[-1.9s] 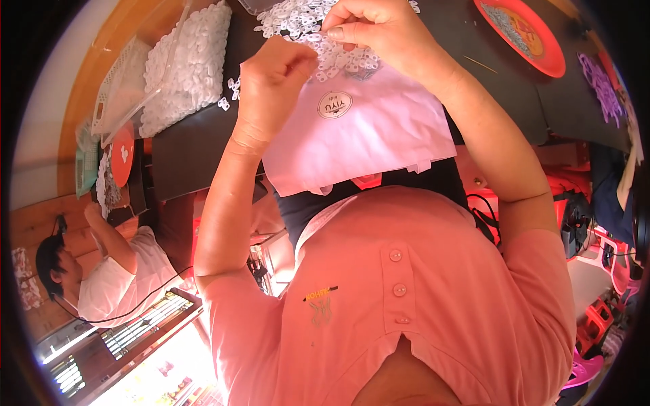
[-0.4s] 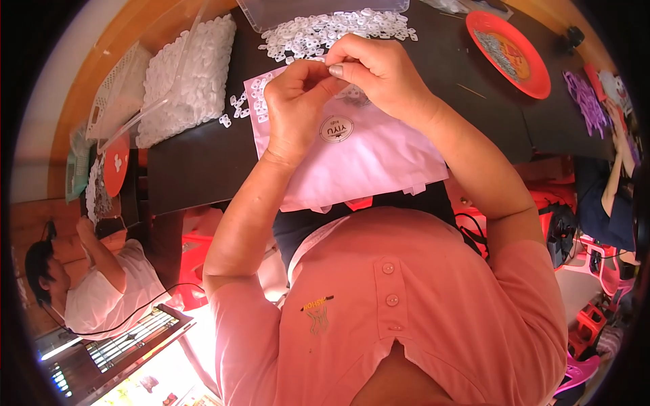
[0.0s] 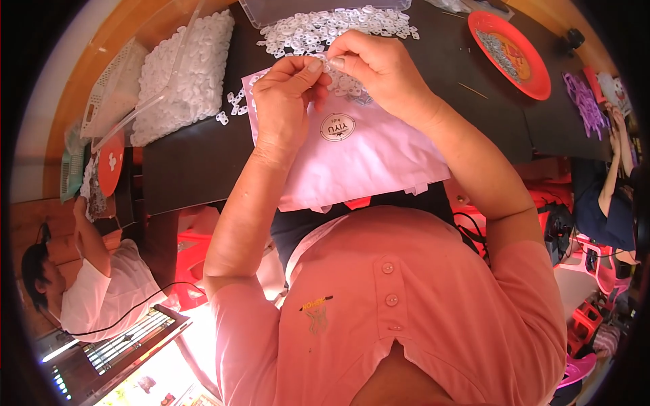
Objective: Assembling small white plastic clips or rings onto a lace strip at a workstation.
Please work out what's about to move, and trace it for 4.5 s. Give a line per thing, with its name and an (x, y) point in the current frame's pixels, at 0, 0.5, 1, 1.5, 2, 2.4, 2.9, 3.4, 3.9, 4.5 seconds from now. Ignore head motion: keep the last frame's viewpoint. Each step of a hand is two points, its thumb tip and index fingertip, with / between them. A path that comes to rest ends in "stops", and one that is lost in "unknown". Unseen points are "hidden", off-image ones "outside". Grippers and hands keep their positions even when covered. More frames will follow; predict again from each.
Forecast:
small white plastic clip insert: (324, 61) (324, 65) (325, 60) (321, 66) (316, 59) (325, 67) (312, 65) (309, 63) (283, 53) (295, 22)
left hand: (315, 62)/(322, 65) (319, 70)/(322, 67) (320, 67)/(323, 65) (321, 69)/(322, 72) (311, 67)/(316, 72) (323, 72)/(324, 76) (310, 70)/(315, 75) (304, 66)/(310, 72) (279, 57)/(288, 57) (288, 25)/(297, 25)
right hand: (341, 58)/(337, 54) (341, 63)/(335, 59) (341, 59)/(337, 58) (331, 67)/(330, 69) (336, 60)/(331, 55) (341, 70)/(337, 67) (361, 31)/(361, 30) (378, 18)/(369, 15) (340, 50)/(333, 42) (305, 71)/(303, 65)

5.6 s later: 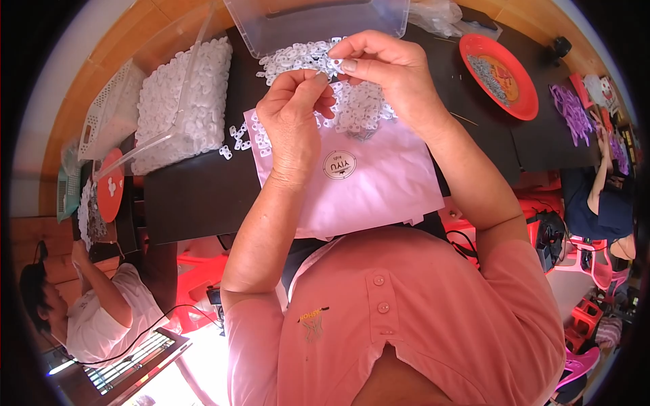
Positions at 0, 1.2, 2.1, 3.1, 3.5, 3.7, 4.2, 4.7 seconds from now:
white plastic clip housing: (334, 64) (338, 81) (343, 90) (345, 93) (351, 90) (350, 89) (426, 69) (429, 70)
left hand: (317, 77)/(322, 78) (349, 90)/(337, 69) (356, 100)/(341, 80) (356, 104)/(343, 84) (361, 103)/(347, 79) (363, 102)/(348, 75) (347, 87)/(344, 79) (363, 96)/(356, 91)
right hand: (346, 63)/(334, 55) (345, 73)/(346, 82) (347, 85)/(354, 98) (351, 89)/(358, 99) (354, 81)/(358, 92) (355, 83)/(359, 91) (430, 68)/(438, 67) (430, 69)/(437, 67)

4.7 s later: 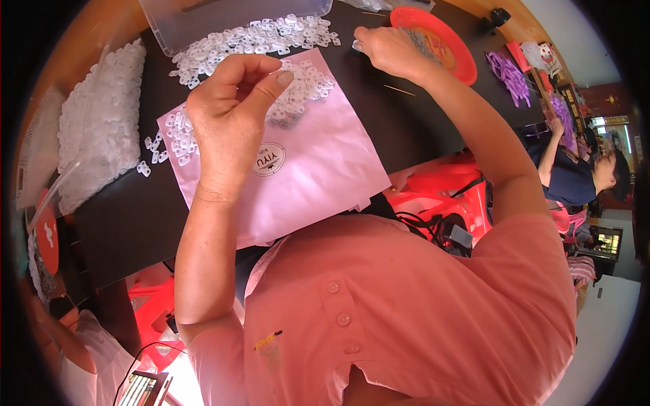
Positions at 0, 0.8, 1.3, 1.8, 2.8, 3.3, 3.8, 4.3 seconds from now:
white plastic clip housing: (357, 46) (355, 45) (301, 75) (297, 76) (297, 77) (290, 77) hidden hidden
left hand: (285, 75)/(278, 70) (288, 77)/(284, 72) (305, 91)/(300, 68) (304, 89)/(293, 71) (311, 90)/(293, 73) (304, 92)/(286, 76) unknown
right hand: (359, 43)/(366, 41) (354, 44)/(363, 42) (308, 71)/(320, 84) (301, 69)/(311, 84) (307, 66)/(307, 80) (301, 62)/(302, 75) (293, 47)/(292, 61) (282, 84)/(287, 88)

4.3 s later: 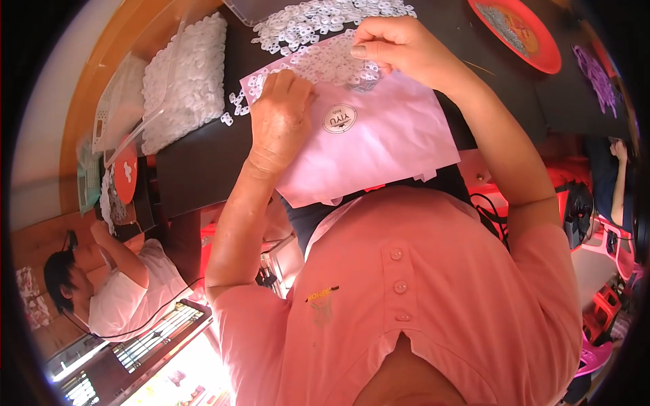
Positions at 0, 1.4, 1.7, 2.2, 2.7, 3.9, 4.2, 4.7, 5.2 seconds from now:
left hand: (307, 97)/(310, 93) (338, 61)/(346, 67) (337, 67)/(346, 74) (331, 73)/(336, 76) (331, 84)/(335, 85) (330, 65)/(338, 71) (333, 68)/(331, 71) (339, 73)/(335, 68) (329, 62)/(334, 60)
right hand: (354, 51)/(360, 56) (354, 62)/(351, 58) (356, 62)/(352, 61) (354, 69)/(350, 65) (351, 72)/(344, 63) (352, 64)/(349, 60) (354, 51)/(350, 51) (355, 55)/(358, 52) (353, 53)/(353, 48)

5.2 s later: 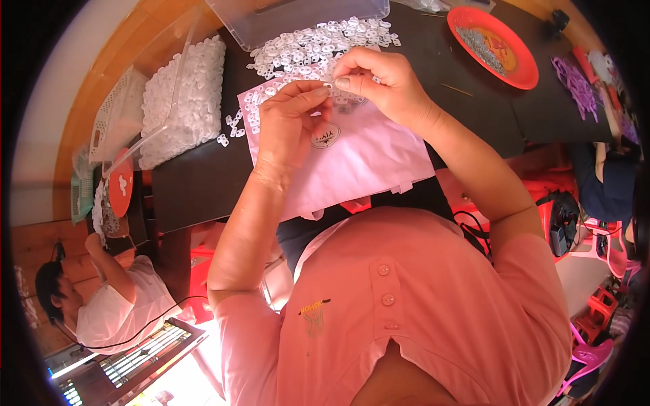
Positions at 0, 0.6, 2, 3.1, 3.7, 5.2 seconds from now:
right hand: (342, 81)/(342, 76) (348, 78)/(345, 74) (341, 86)/(341, 83) (344, 86)/(343, 80) (342, 88)/(337, 82) (339, 40)/(336, 38)

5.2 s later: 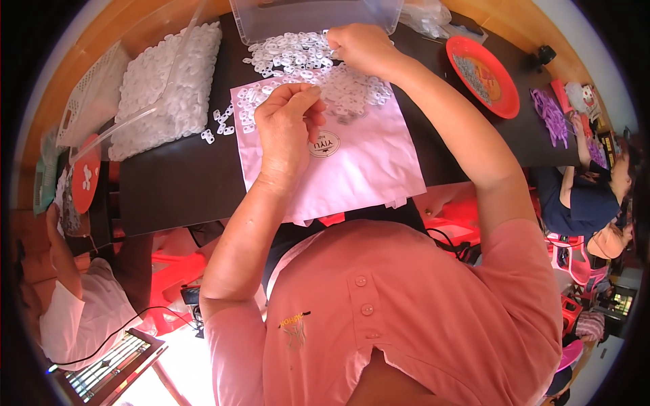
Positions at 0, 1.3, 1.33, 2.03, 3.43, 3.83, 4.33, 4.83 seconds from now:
small white plastic clip insert: hidden (298, 74) (299, 75) (307, 78) hidden (337, 97) (331, 96) (331, 94)
white plastic clip housing: hidden (320, 66) (321, 67) (314, 75) (365, 87) (344, 91) (335, 93) (337, 89)
left hand: (313, 89)/(316, 93) (294, 78)/(299, 79) (295, 78)/(299, 79) (304, 83)/(310, 83) (324, 93)/(327, 94) (340, 104)/(341, 104) (333, 99)/(334, 105) (331, 98)/(332, 101)
right hand: (341, 50)/(337, 48) (329, 64)/(320, 57) (329, 64)/(320, 57) (323, 74)/(317, 67) (369, 80)/(369, 88) (349, 89)/(351, 99) (339, 94)/(340, 100) (343, 92)/(342, 99)

